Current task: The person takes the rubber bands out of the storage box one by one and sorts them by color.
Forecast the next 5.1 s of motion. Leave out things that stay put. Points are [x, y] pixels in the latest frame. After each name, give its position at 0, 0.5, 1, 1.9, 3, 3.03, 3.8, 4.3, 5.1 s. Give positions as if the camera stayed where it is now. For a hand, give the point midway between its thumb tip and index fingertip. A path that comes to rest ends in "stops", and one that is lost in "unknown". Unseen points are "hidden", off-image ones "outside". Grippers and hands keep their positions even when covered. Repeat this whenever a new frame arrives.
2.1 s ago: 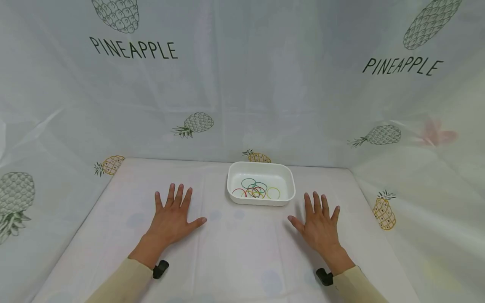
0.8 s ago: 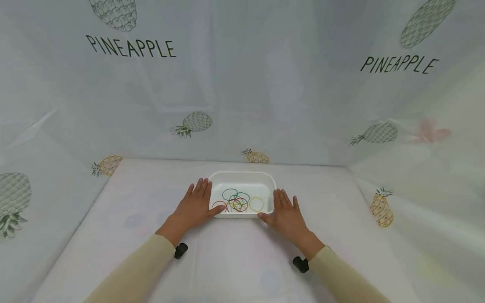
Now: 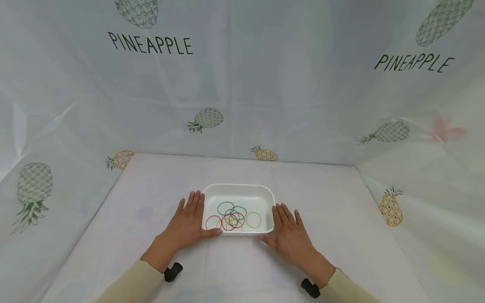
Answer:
green rubber band: [239, 212] [239, 212] [239, 212] [236, 213] [235, 210] [235, 210] [252, 197] [285, 188] [290, 188]
right hand: [269, 224] [252, 198] [232, 209] [232, 215] [239, 206] [239, 205] [257, 191] [291, 183] [298, 185]

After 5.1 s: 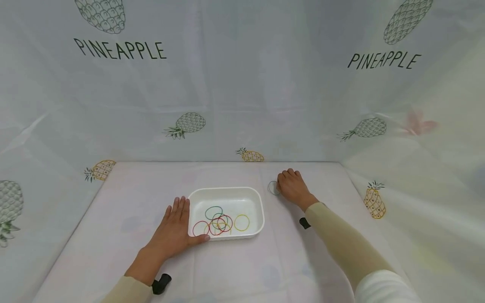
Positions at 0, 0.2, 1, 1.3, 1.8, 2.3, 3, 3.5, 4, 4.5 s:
green rubber band: [214, 213] [214, 213] [214, 213] [214, 213] [214, 213] [214, 213] [212, 212] [220, 210] [229, 210] [228, 211]
right hand: [283, 184] [284, 184] [288, 183] [290, 178] [250, 171] [222, 200] [221, 215] [230, 215] [231, 208] [225, 219]

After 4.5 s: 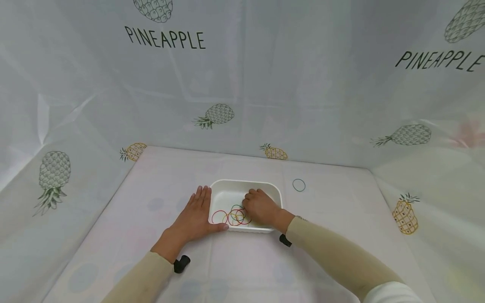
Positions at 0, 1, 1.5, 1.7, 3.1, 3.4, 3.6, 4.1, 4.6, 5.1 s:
green rubber band: [249, 205] [249, 205] [249, 206] [248, 206] [247, 204] [246, 204] [246, 204] [244, 204] [250, 195] [275, 179]
right hand: [246, 213] [248, 200] [242, 205] [241, 207] [243, 209] [245, 205] [246, 204] [250, 199] [256, 191] [282, 175]

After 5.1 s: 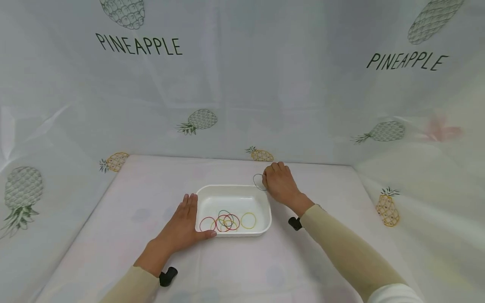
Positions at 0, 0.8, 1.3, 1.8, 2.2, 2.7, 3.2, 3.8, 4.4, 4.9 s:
green rubber band: [261, 182] [301, 175] [303, 183] stops
right hand: [268, 177] [312, 174] [315, 183] [316, 186] [314, 180] [250, 179] [222, 202] [222, 209] [225, 209] [226, 209]

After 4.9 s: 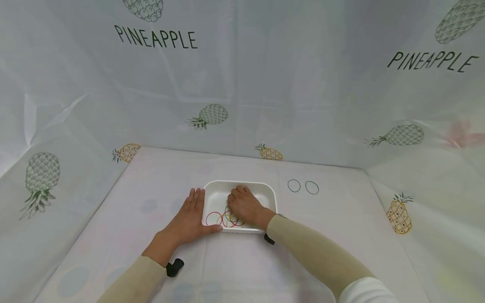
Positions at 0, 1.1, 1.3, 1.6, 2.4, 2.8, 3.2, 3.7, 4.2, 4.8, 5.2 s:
green rubber band: [232, 212] [236, 206] [236, 207] [235, 209] [235, 206] [235, 206] [237, 207] [237, 206] stops
right hand: [233, 205] [233, 203] [234, 205] [237, 205] [238, 203] [235, 206] [234, 207] [238, 203] [239, 198] [240, 203] [248, 201]

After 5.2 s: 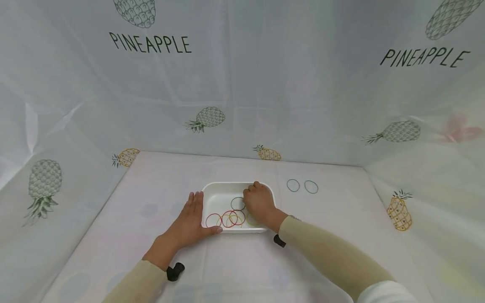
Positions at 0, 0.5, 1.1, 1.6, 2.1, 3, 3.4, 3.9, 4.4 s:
green rubber band: [238, 204] [238, 203] [235, 203] [242, 195] [257, 185] [321, 180] [330, 188] stops
right hand: [247, 201] [245, 205] [241, 203] [247, 192] [266, 181] [333, 178] [342, 187] stops

